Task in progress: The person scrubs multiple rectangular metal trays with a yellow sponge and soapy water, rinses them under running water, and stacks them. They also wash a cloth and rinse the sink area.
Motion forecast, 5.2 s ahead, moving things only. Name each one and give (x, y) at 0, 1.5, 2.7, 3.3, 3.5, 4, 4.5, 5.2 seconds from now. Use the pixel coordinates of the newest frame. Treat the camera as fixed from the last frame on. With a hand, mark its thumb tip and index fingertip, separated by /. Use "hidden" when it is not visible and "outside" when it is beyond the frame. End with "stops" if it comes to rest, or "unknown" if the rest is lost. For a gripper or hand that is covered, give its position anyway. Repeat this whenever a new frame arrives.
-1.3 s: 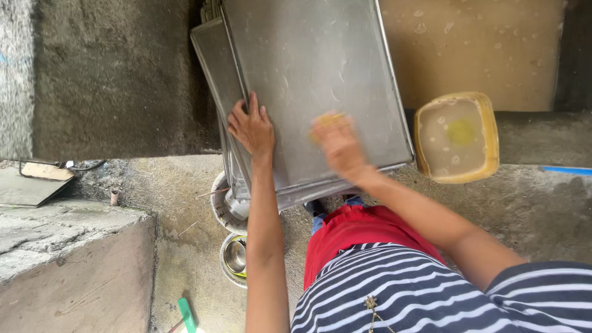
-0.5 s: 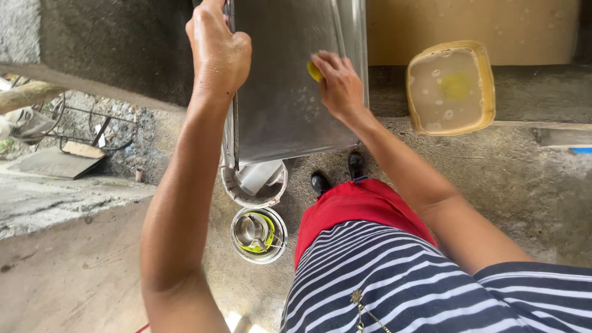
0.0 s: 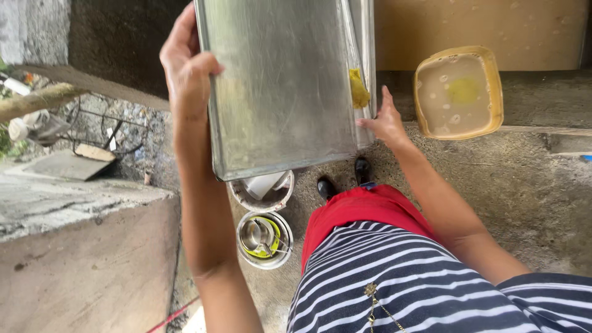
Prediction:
rectangular metal tray with pale spots: hidden (322, 40) (335, 42) stops
left hand: (211, 64)/(205, 5) (258, 81)/(247, 67) (369, 52)/(363, 31) (476, 62)/(468, 52) (480, 57)/(471, 48) (479, 55)/(469, 48) (483, 54)/(474, 44) (481, 46)/(473, 30)
right hand: (358, 123)/(386, 84) (392, 93)/(393, 85) (439, 70)/(438, 55) (429, 73)/(427, 63) (429, 73)/(428, 64) (428, 75)/(426, 69) (426, 74)/(426, 71) (432, 59)/(429, 64)

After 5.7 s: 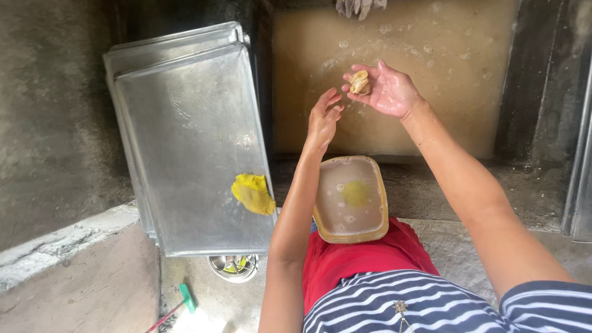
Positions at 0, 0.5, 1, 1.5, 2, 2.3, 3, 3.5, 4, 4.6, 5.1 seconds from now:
yellow sponge with green scouring side: (253, 193) (253, 193) (246, 164) (350, 168) (347, 169) (355, 172) stops
yellow sponge: (356, 193) (356, 193) (356, 193) (356, 193) (356, 193) (373, 183) (365, 153) (187, 109) (207, 64) (232, 10) (168, 70)
left hand: (337, 108)/(333, 89) (287, 108)/(289, 90) (194, 149)/(188, 137) (213, 164)/(205, 153) (242, 174)/(238, 164) (242, 175)/(238, 165) (201, 165)/(189, 154) (185, 161)/(167, 151) (188, 162)/(167, 148) (189, 156)/(167, 143) (187, 154)/(171, 141)
right hand: (383, 61)/(358, 69) (280, 64)/(275, 59) (247, 166)/(241, 151) (351, 164)/(361, 153) (358, 180)/(360, 173) (383, 184)/(384, 154) (380, 143)/(380, 131) (202, 122)/(194, 90) unknown

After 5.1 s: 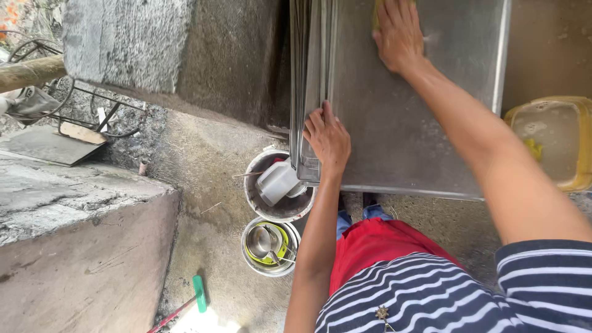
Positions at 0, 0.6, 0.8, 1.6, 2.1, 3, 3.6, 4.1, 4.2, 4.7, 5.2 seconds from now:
yellow sponge: (386, 17) (367, 121) (472, 84) (443, 150) (508, 107) (335, 58) (314, 45) outside (459, 9) (414, 79) outside
rectangular metal tray with pale spots: (414, 83) (414, 83) (425, 108) (426, 106) (425, 122) (388, 43) (402, 36) (407, 58) (401, 57) (448, 44) (487, 60)
left hand: (336, 120)/(324, 102) (328, 124)/(320, 107) (336, 118)/(332, 106) (338, 93)/(337, 85) (435, 126)/(411, 73) (307, 104)/(291, 89) (311, 95)/(302, 87) (318, 106)/(304, 96) (313, 107)/(300, 98) (339, 109)/(333, 77) (325, 81)/(310, 66)
right hand: (362, 43)/(361, 17) (384, 121)/(372, 113) (461, 106)/(456, 88) (434, 166)/(429, 155) (489, 104)/(480, 74) (360, 56)/(353, 42) (322, 53)/(309, 41) (454, 19)/outside outside (412, 95)/(425, 66) (590, 112)/outside

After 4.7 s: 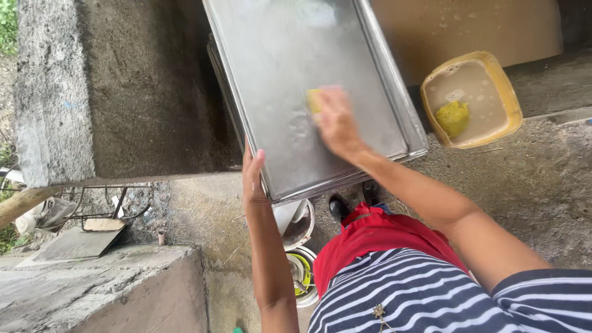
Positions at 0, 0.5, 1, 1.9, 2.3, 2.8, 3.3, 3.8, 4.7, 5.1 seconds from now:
yellow sponge with green scouring side: (452, 117) (452, 117) (452, 117) (452, 117) (452, 117) (452, 117) (452, 117) (452, 117) (459, 101) (368, 81)
yellow sponge: (320, 102) (460, 55) (402, 94) (412, 105) (416, 110) (397, 117) (392, 113) (429, 88) (450, 81) (460, 77)
rectangular metal tray with pale spots: (305, 79) (358, 70) (311, 83) (322, 81) (316, 89) (303, 74) (323, 75) hidden hidden hidden
rectangular metal tray: hidden hidden (244, 131) (244, 117) (242, 118) (179, 103) (178, 104) (306, 80) (325, 74) (327, 72)
left hand: (265, 150)/(257, 127) (256, 131)/(241, 125) (247, 149)/(239, 149) (251, 148)/(238, 148) (243, 153)/(235, 156) (153, 176)/(147, 187) (107, 192)/(106, 188) (265, 140)/(257, 135) (277, 140)/(263, 132) (284, 129)/(269, 123)
right hand: (315, 117)/(315, 92) (440, 76)/(436, 37) (375, 86)/(385, 72) (392, 92)/(400, 80) (388, 95)/(388, 90) (382, 94)/(378, 95) (377, 97)/(380, 88) (455, 94)/(445, 81) (456, 101)/(447, 93) (347, 116)/(344, 81)

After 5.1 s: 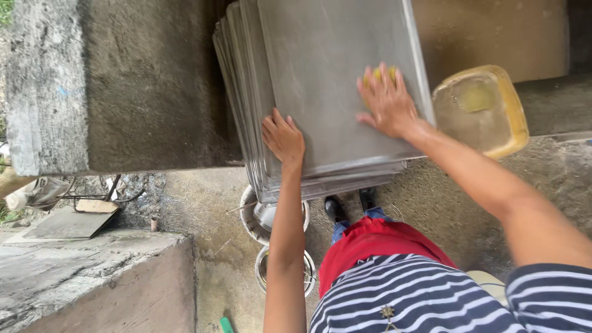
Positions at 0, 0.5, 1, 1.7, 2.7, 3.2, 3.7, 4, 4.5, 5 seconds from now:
yellow sponge with green scouring side: (381, 81) outside outside (340, 111) (432, 121) (276, 122) (366, 14) (282, 79) (245, 5) (373, 107)
rectangular metal tray: (342, 69) (342, 69) (342, 69) (342, 69) (342, 71) (253, 88) (339, 73) (330, 66) (342, 60) (322, 82)
left hand: (288, 118)/(273, 109) (296, 111)/(265, 105) (297, 103)/(260, 96) (266, 114)/(254, 107) (277, 98)/(269, 95) (233, 95)/(231, 71) (281, 142)/(263, 118) (273, 131)/(256, 118) (280, 128)/(267, 120) (277, 140)/(265, 133)
right hand: (354, 113)/(356, 77) outside (257, 17)/(246, 1) (339, 116)/(331, 102) (444, 97)/(434, 78) (286, 97)/(284, 85) (361, 12)/(358, 11) (304, 81)/(298, 71) (261, 18)/(251, 9) (367, 108)/(364, 88)

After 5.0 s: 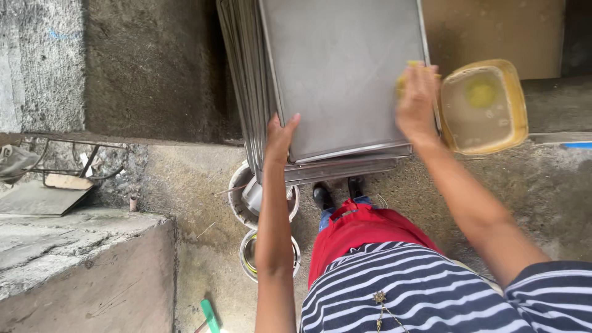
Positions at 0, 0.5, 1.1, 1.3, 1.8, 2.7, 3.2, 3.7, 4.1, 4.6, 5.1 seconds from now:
yellow sponge with green scouring side: (412, 80) (424, 69) (438, 57) (435, 58) (450, 59) (486, 48) (475, 110) (468, 113) stops
yellow sponge: (480, 93) (480, 93) (480, 93) (480, 93) (480, 93) (480, 93) (480, 93) (480, 93) (483, 84) (483, 81) (399, 66)
rectangular metal tray: (347, 60) (476, 47) (337, 38) (338, 38) (356, 45) (348, 55) hidden hidden hidden hidden hidden
rectangular metal tray: hidden hidden hidden hidden (269, 59) (157, 43) (331, 45) (339, 48) (353, 48) stops
left hand: (298, 114)/(284, 107) (486, 145)/(482, 37) (255, 82)/(254, 72) (257, 81)/(256, 74) (280, 90)/(279, 80) (99, 47)/(73, 55) (276, 73)/(272, 68) (288, 82)/(275, 71) (396, 105)/(399, 75) (419, 120)/(422, 94) (291, 93)/(275, 79)
right hand: (393, 88)/(392, 68) (486, 24)/outside (421, 51)/(430, 34) (413, 51)/(425, 39) (425, 54)/(422, 48) (489, 26)/(483, 32) (460, 123)/(473, 103) (458, 126)/(459, 115) (482, 93)/(488, 74) (492, 81)/(487, 73) (397, 75)/(401, 50)

